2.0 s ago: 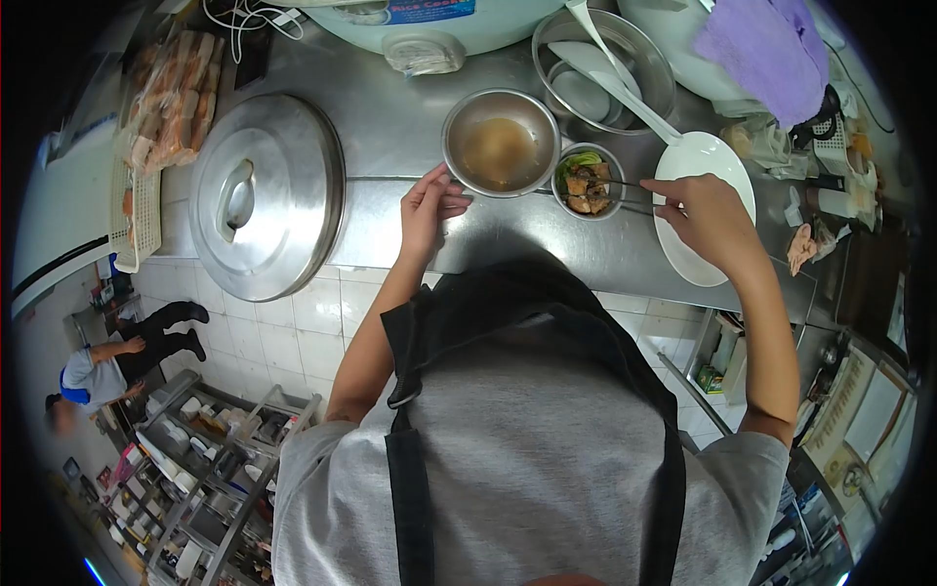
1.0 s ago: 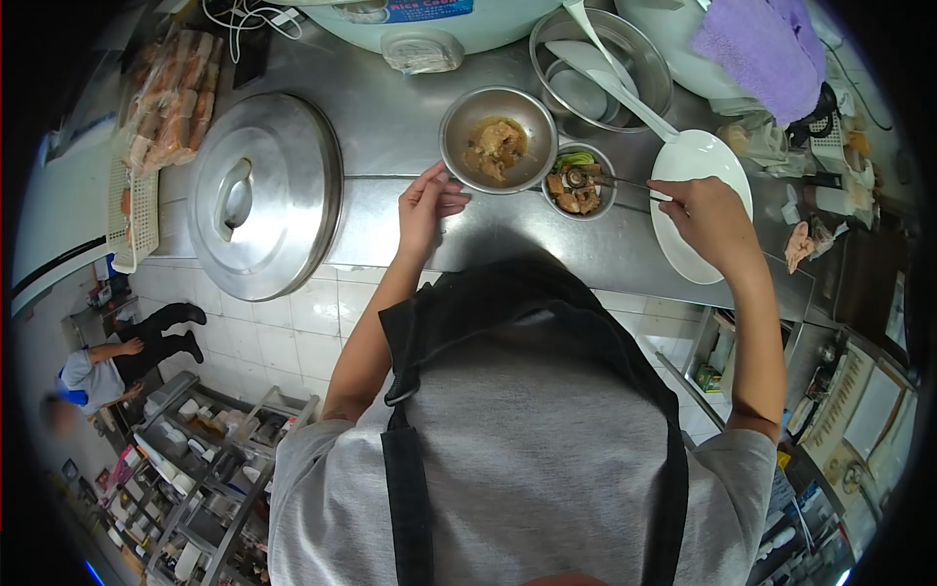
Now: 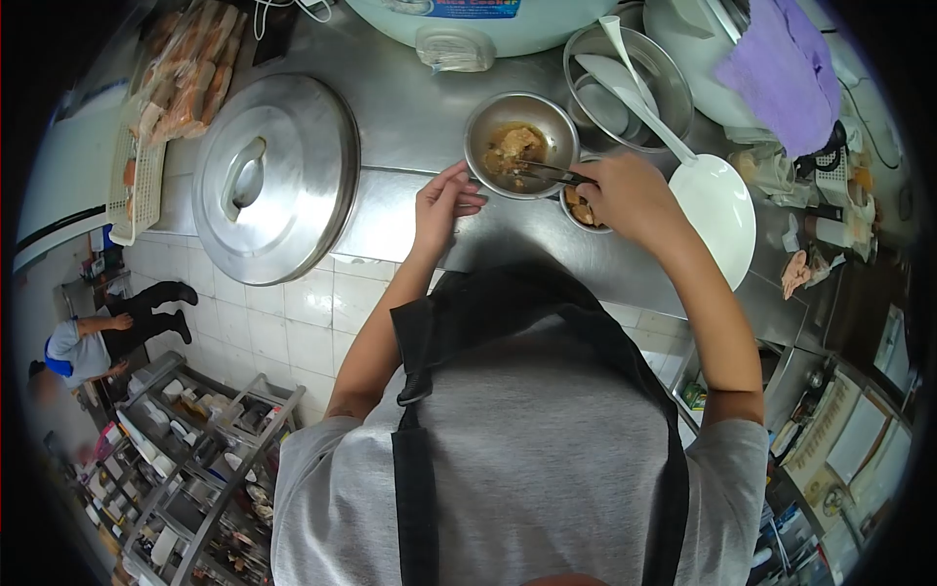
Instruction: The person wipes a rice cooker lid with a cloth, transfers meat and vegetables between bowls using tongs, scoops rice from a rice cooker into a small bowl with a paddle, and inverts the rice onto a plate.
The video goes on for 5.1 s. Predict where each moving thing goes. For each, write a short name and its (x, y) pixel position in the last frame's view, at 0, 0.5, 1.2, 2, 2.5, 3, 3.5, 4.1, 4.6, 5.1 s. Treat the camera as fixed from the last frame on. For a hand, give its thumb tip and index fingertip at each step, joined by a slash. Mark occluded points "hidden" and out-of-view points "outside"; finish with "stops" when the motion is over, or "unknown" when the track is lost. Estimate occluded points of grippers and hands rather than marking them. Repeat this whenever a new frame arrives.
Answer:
metal tongs: (556, 173) (644, 216) (641, 213) (657, 205) (653, 212) (635, 196) (658, 197) (654, 205) (647, 207) (644, 215)
right hand: (589, 189)/(581, 174) (682, 234)/(667, 229) (675, 232)/(668, 220) (681, 234)/(675, 216) (679, 240)/(674, 217) (670, 206)/(650, 180) (690, 228)/(680, 204) (683, 234)/(673, 210) (671, 235)/(666, 216) (668, 242)/(664, 216)

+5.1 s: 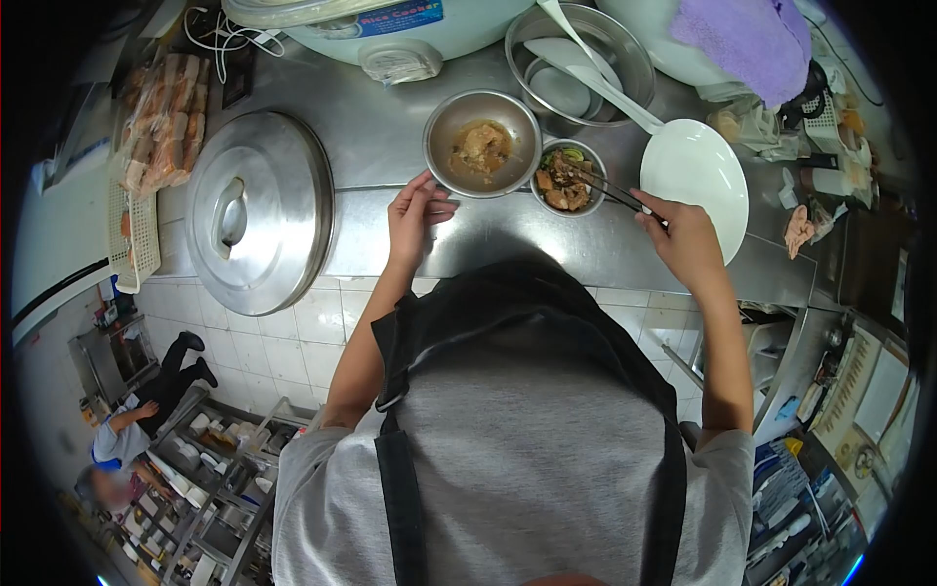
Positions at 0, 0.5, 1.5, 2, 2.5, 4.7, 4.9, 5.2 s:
metal tongs: (615, 193) (614, 214) (513, 138) (529, 139) (598, 196) (602, 154) (596, 150) (620, 156)
right hand: (644, 217)/(637, 191) (635, 236)/(629, 209) (549, 150)/(533, 132) (570, 152)/(559, 145) (629, 229)/(620, 219) (645, 161)/(619, 137) (637, 155)/(610, 134) (659, 182)/(644, 154)

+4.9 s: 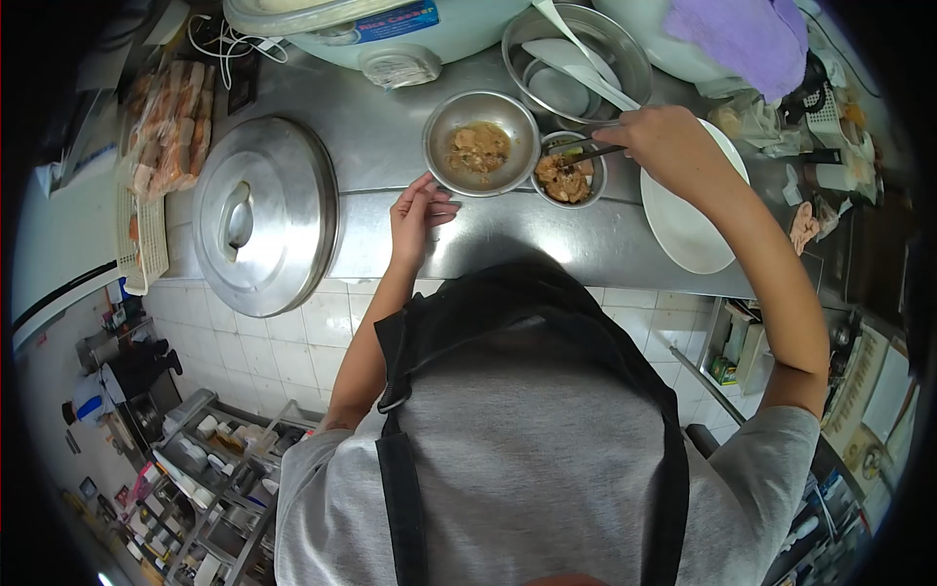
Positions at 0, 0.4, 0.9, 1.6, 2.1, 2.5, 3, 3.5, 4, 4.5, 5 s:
metal tongs: (593, 148) (617, 153) (613, 173) (619, 198) (615, 189) (626, 192) (515, 146) (549, 164) (619, 204) (602, 178) (604, 170)
wide steel bowl: (482, 142) (482, 142) (482, 142) (482, 142) (482, 142) (482, 142) (482, 142) (481, 144) (481, 143) (492, 146) (489, 160)
left hand: (429, 187)/(432, 173) (427, 187)/(434, 173) (428, 186)/(432, 173) (428, 186)/(432, 173) (429, 187)/(431, 173) (427, 186)/(432, 173) (428, 187)/(434, 173) (423, 173)/(428, 158) (430, 149)/(433, 140) (435, 143)/(439, 134) (434, 174)/(434, 160)
right hand: (634, 152)/(607, 131) (656, 178)/(640, 150) (645, 203)/(633, 173) (652, 220)/(643, 199) (654, 216)/(643, 200) (657, 226)/(650, 201) (553, 170)/(547, 144) (586, 191)/(580, 163) (649, 233)/(641, 203) (640, 207)/(628, 177) (649, 203)/(633, 176)

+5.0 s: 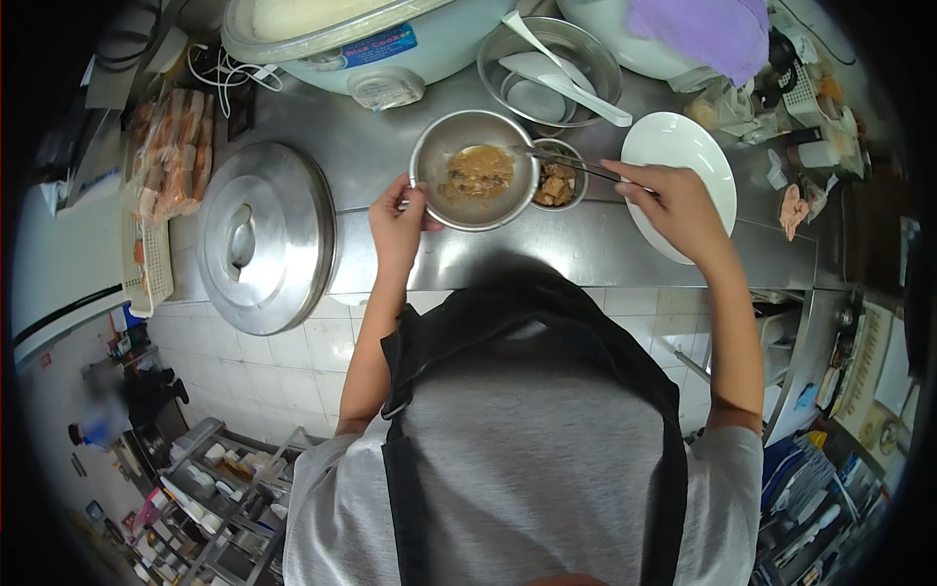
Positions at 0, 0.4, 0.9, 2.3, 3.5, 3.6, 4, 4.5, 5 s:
metal tongs: (578, 166) (613, 199) (598, 197) (589, 206) (576, 218) (584, 213) (560, 168) (582, 195) (590, 209)
wide steel bowl: (473, 170) (438, 177) (467, 171) (521, 166) (521, 168) (522, 168) (526, 168) (532, 171) (541, 175)
left hand: (422, 186)/(422, 174) (394, 206)/(392, 197) (423, 204)/(416, 190) (471, 191)/(460, 171) (474, 193)/(466, 170) unknown
right hand: (623, 192)/(607, 169) (645, 216)/(633, 200) (643, 220)/(625, 199) (631, 225)/(613, 205) (620, 229)/(602, 213) (630, 230)/(613, 214) (604, 187)/(581, 170) (625, 197)/(605, 177) (628, 224)/(613, 201)

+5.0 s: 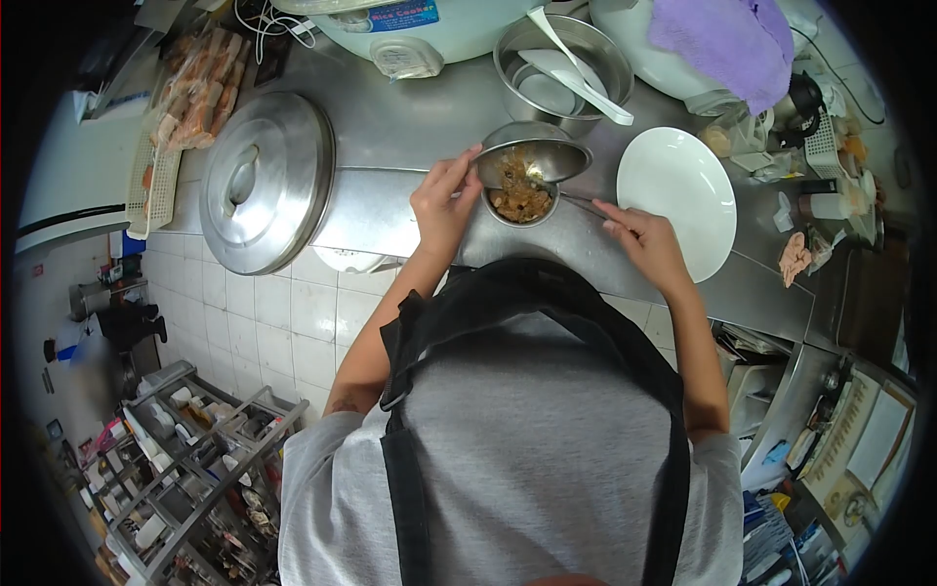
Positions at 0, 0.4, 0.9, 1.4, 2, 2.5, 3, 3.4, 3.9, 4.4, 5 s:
metal tongs: (577, 201) (577, 189) (564, 188) (558, 190) (578, 189) (580, 208) (583, 199) (563, 224) (565, 210) (565, 213) (611, 82)
wide steel bowl: (533, 158) (540, 161) (540, 159) (543, 161) (538, 151) (537, 152) (529, 147) (516, 138) (488, 121) (437, 109) (437, 112)
left hand: (475, 174)/(476, 145) (480, 178)/(483, 149) (483, 168)/(483, 141) (487, 171)/(490, 142) (482, 166)/(485, 138) (482, 163)/(479, 136) (470, 162)/(468, 134) (460, 156)/(449, 133) (441, 147)/(426, 128) (401, 147)/(388, 131) (405, 138)/(396, 134)
right hand: (614, 222)/(602, 197) (609, 215)/(596, 192) (612, 214)/(594, 189) (613, 217)/(594, 196) (621, 220)/(609, 196) (607, 233)/(598, 207) (610, 241)/(603, 212) (594, 251)/(588, 224) (594, 250)/(591, 223) (587, 247)/(587, 221) (670, 138)/(667, 109)

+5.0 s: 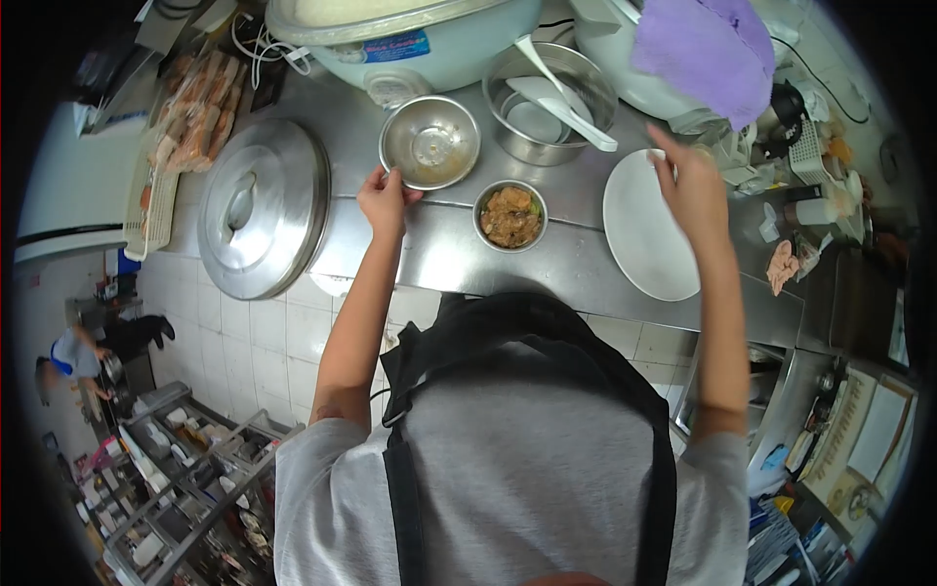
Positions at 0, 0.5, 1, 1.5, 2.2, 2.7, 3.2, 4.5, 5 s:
small steel bowl: (509, 215) (509, 215) (509, 215) (509, 215) (509, 215) (513, 213) (510, 209) (232, 1) (222, 18)
pink cloth: (782, 265) (782, 265) (719, 306) (588, 226) (495, 332) (738, 288) stops
white rice paddle: (550, 76) (550, 76) (550, 76) (550, 76) (550, 76) (550, 76) (550, 76) outside outside
left hand: (398, 168)/(389, 163) (369, 216)/(366, 207) (323, 247)/(313, 234) (304, 312)/(301, 293) (331, 289)/(331, 263) (502, 245)/(483, 179) (499, 252)/(485, 188) (189, 18)/outside (179, 35)/outside
right hand: (652, 162)/(649, 133) (786, 208)/(784, 202) (709, 304)/(714, 298) (560, 255)/(566, 234) (476, 338)/(470, 335) (607, 254)/(628, 210) (520, 247)/(494, 155) outside outside

